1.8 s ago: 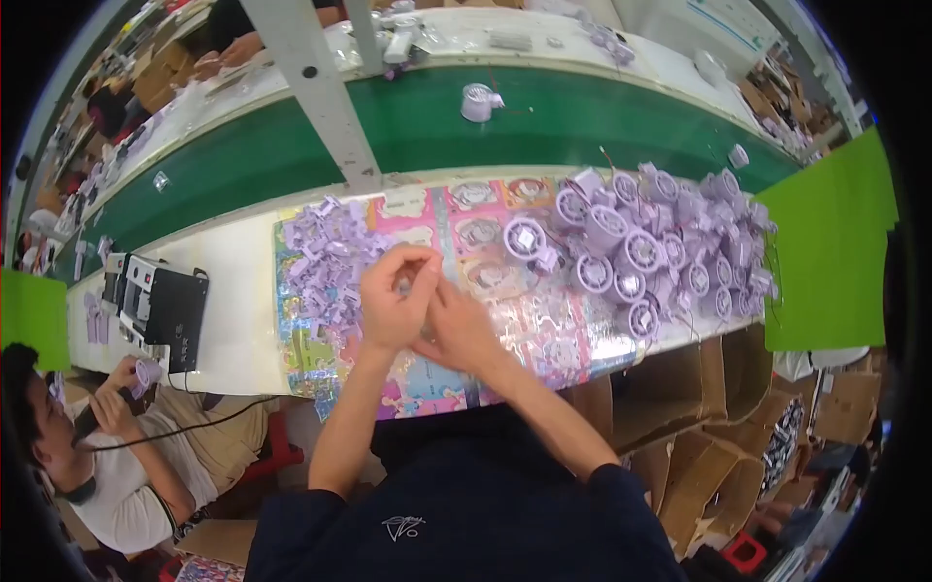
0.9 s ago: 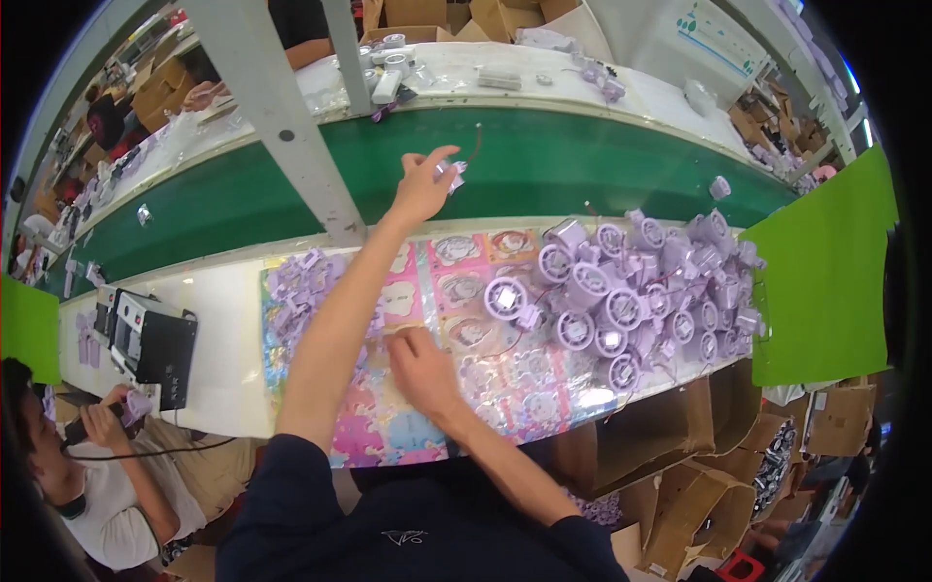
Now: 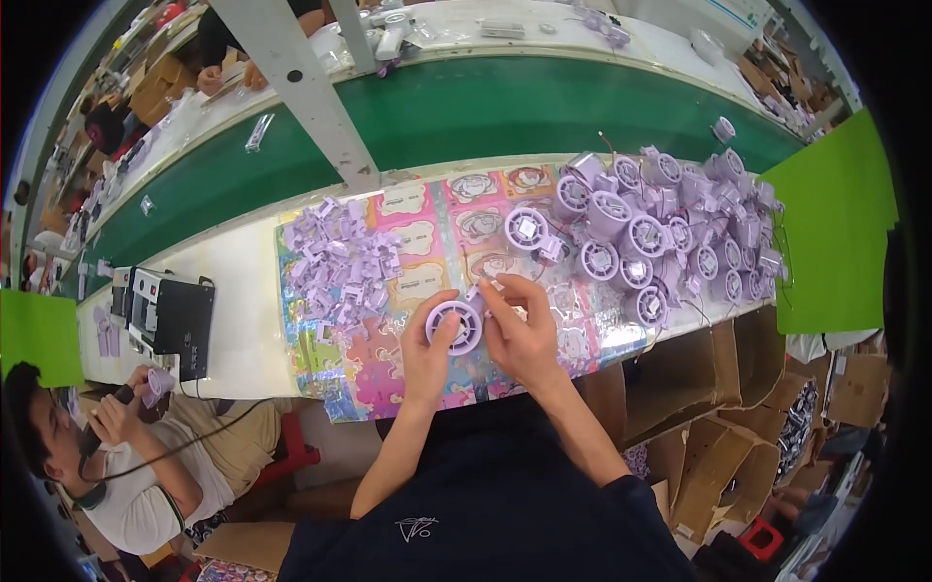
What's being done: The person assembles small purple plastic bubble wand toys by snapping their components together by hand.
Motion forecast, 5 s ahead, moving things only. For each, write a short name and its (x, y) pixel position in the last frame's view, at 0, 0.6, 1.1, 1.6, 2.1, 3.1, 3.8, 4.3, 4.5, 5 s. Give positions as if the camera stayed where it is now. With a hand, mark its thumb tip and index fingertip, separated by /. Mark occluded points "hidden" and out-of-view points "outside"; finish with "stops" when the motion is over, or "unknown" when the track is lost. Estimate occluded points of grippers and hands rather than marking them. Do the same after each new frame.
purple round toy housing with wires: (453, 327) (456, 337) (465, 342) (465, 358) (471, 370) (460, 379) (549, 377) (615, 531) (555, 575) hidden
small purple plastic clip: (482, 288) (483, 309) (495, 315) (500, 333) (501, 349) (476, 358) (566, 377) (623, 531) (561, 575) hidden
left hand: (453, 311)/(452, 292) (457, 327)/(450, 302) (472, 342)/(452, 305) (471, 366)/(469, 330) (478, 376)/(483, 339) (455, 360)/(457, 356) (493, 327)/(490, 316) (469, 317)/(470, 311) (467, 313)/(470, 308) (459, 311)/(462, 306)
right hand: (497, 310)/(482, 282) (486, 329)/(489, 289) (493, 331)/(495, 300) (492, 351)/(487, 323) (493, 363)/(498, 346) (471, 375)/(471, 357) (557, 386)/(571, 374) (630, 533)/(626, 537) (551, 572)/(553, 578) (507, 555)/(513, 559)

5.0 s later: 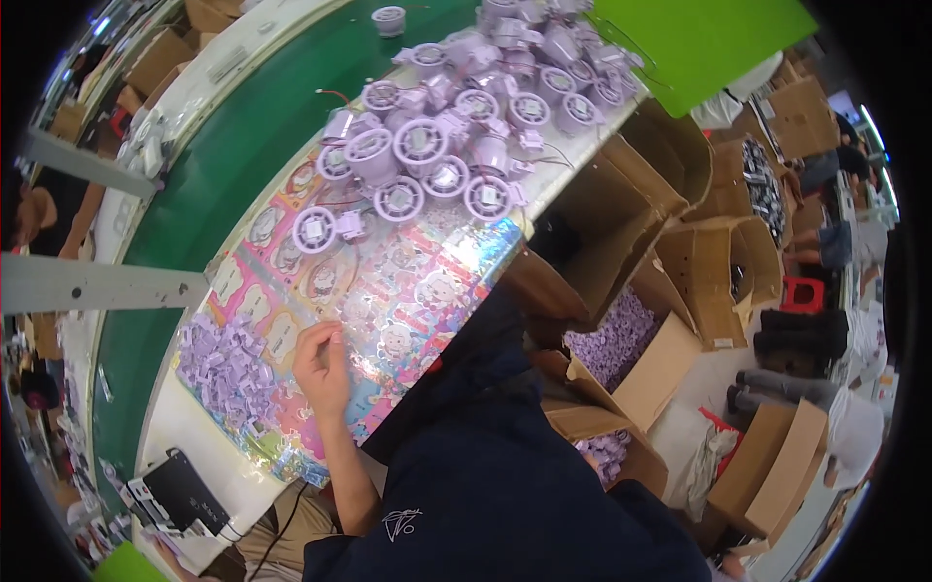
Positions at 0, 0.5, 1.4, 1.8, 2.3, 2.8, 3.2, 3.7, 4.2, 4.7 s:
purple round toy housing with wires: (389, 20) (389, 20) (389, 20) (389, 20) (389, 20) (389, 20) (389, 20) (303, 79) (239, 181) (311, 373)
small purple plastic clip: hidden hidden (262, 329) (271, 328) (264, 327) (378, 296) (372, 299) (374, 304) (366, 297) (377, 290)
left hand: (337, 334)/(336, 328) (365, 327)/(362, 323) (367, 326)/(355, 309) (363, 325)/(353, 310) (364, 326)/(353, 312) (355, 321)/(349, 319) (278, 209)/(277, 212) (332, 96)/(308, 67) (277, 183)/(262, 161) (348, 367)/(329, 344)
right hand: (588, 470)/(595, 470) (619, 389)/(617, 386) (274, 333)/(252, 318) (278, 325)/(273, 313) (280, 342)/(266, 309) (384, 311)/(366, 284) (380, 314)/(364, 282) (382, 317)/(365, 285) (374, 313)/(363, 282) (380, 310)/(369, 276)

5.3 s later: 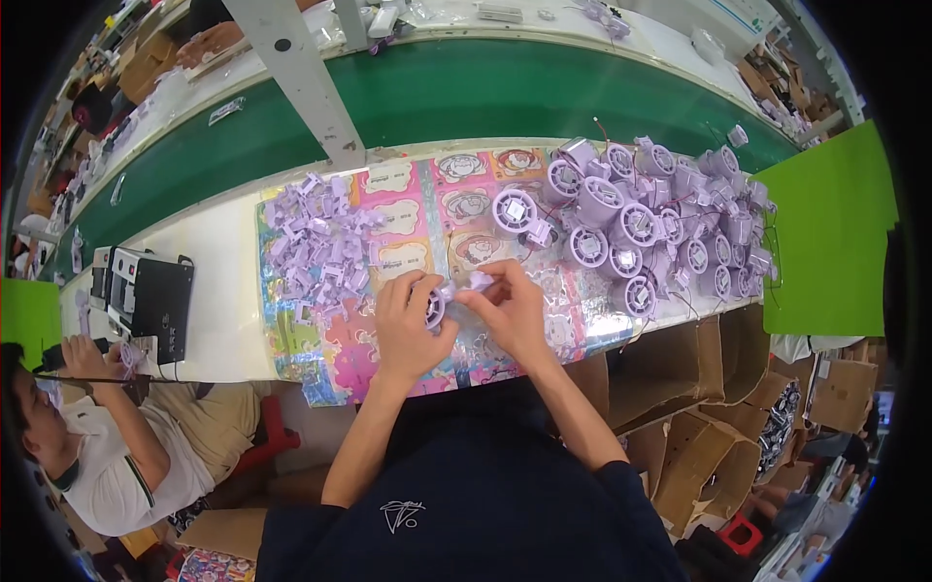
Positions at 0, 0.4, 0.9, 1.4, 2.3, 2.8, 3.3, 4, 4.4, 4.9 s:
purple round toy housing with wires: (434, 306) (428, 313) (417, 334) (421, 335) (475, 354) (632, 495) hidden hidden hidden hidden
small purple plastic clip: (479, 282) (450, 290) (441, 298) (435, 301) (495, 337) (640, 499) hidden hidden hidden hidden
left hand: (437, 314)/(437, 279) (440, 310)/(427, 280) (444, 331)/(417, 308) (415, 309)/(419, 299) (464, 334)/(475, 311) (478, 329)/(482, 323) (469, 320)/(474, 316) (460, 319)/(466, 313) (487, 330)/(489, 325) (493, 340)/(497, 320)
right hand: (456, 295)/(481, 275) (444, 288)/(466, 296) (431, 299)/(453, 301) (430, 311)/(438, 294) (484, 354)/(496, 325) (637, 499)/(639, 508) (481, 561)/(490, 564) (547, 549)/(545, 549) (607, 409)/(609, 407) (387, 273)/(377, 250)

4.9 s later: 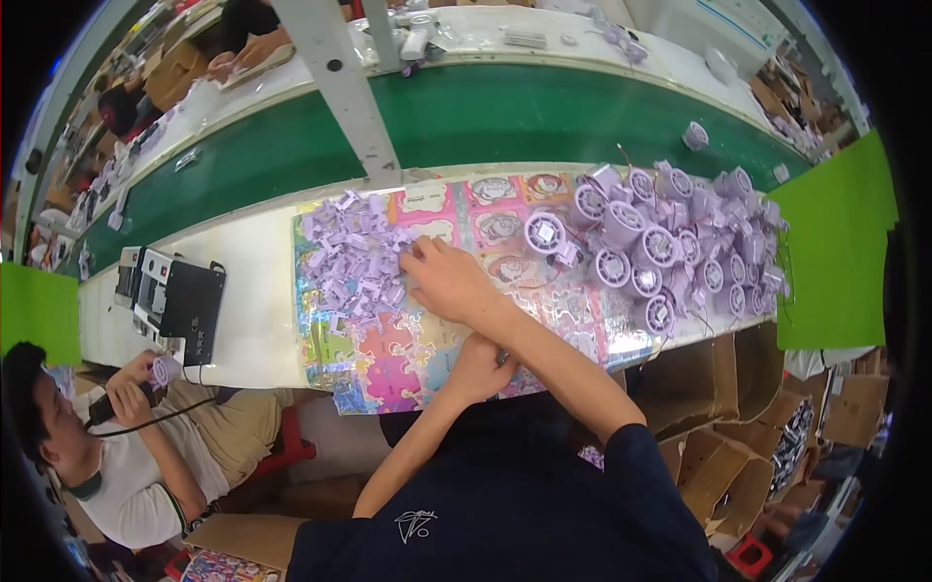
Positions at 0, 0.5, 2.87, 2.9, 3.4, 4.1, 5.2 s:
small purple plastic clip: (409, 250) (494, 277) (492, 276) (492, 275) (493, 277) (492, 276) (483, 283)
left hand: (518, 354)/(521, 335) (524, 349)/(525, 342) (524, 351)/(524, 344) (524, 351)/(524, 344) (524, 352)/(524, 345) (523, 352)/(523, 344) (513, 304)/(512, 298)
right hand: (417, 288)/(408, 266) (481, 284)/(491, 267) (482, 285)/(489, 268) (482, 285)/(489, 268) (482, 285)/(490, 267) (481, 284)/(490, 267) (473, 289)/(480, 270)

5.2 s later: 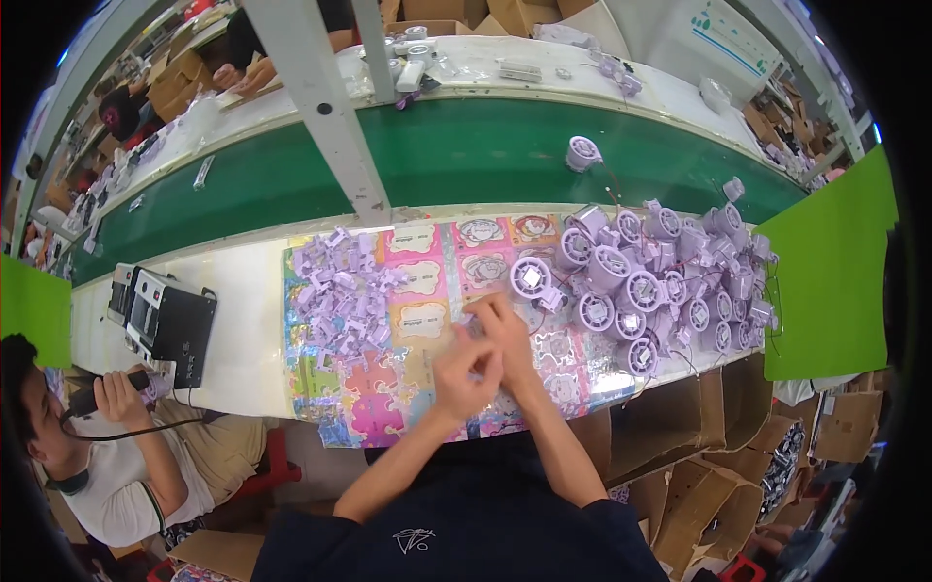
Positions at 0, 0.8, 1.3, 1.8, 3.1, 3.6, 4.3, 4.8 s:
purple round toy housing with wires: (582, 153) (587, 145) (572, 200) (453, 387) (439, 430) (515, 428) outside hidden
small purple plastic clip: (473, 323) (469, 331) (478, 313) (481, 323) (454, 385) (513, 404) outside hidden
left hand: (501, 346)/(500, 341) (560, 179)/(571, 145) (498, 246)/(490, 203) (444, 376)/(438, 340) (442, 389)/(442, 382) (496, 407)/(501, 400) (492, 361)/(496, 359) (486, 362)/(491, 360)
right hand: (463, 329)/(471, 310) (454, 329)/(469, 313) (464, 320)/(478, 299) (472, 331)/(476, 314) (457, 394)/(451, 373) (513, 417)/(515, 395) (565, 575)/outside outside

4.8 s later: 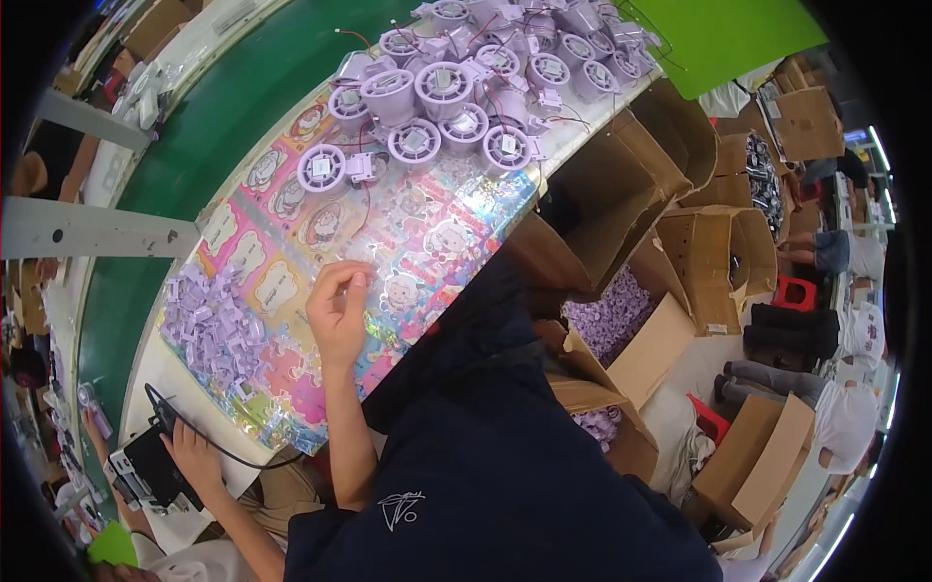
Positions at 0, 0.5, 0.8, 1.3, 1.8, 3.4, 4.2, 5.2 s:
small purple plastic clip: hidden hidden hidden (242, 258) (292, 252) hidden (303, 219) (304, 220)
left hand: (360, 275)/(364, 269) (362, 275)/(364, 270) (372, 273)/(371, 267) (379, 266)/(375, 252) (390, 269)/(386, 263) stops
right hand: (581, 439)/(589, 443) (592, 400)/(599, 403) (605, 274)/(605, 280) (260, 265)/(241, 246) (302, 263)/(296, 247) unknown

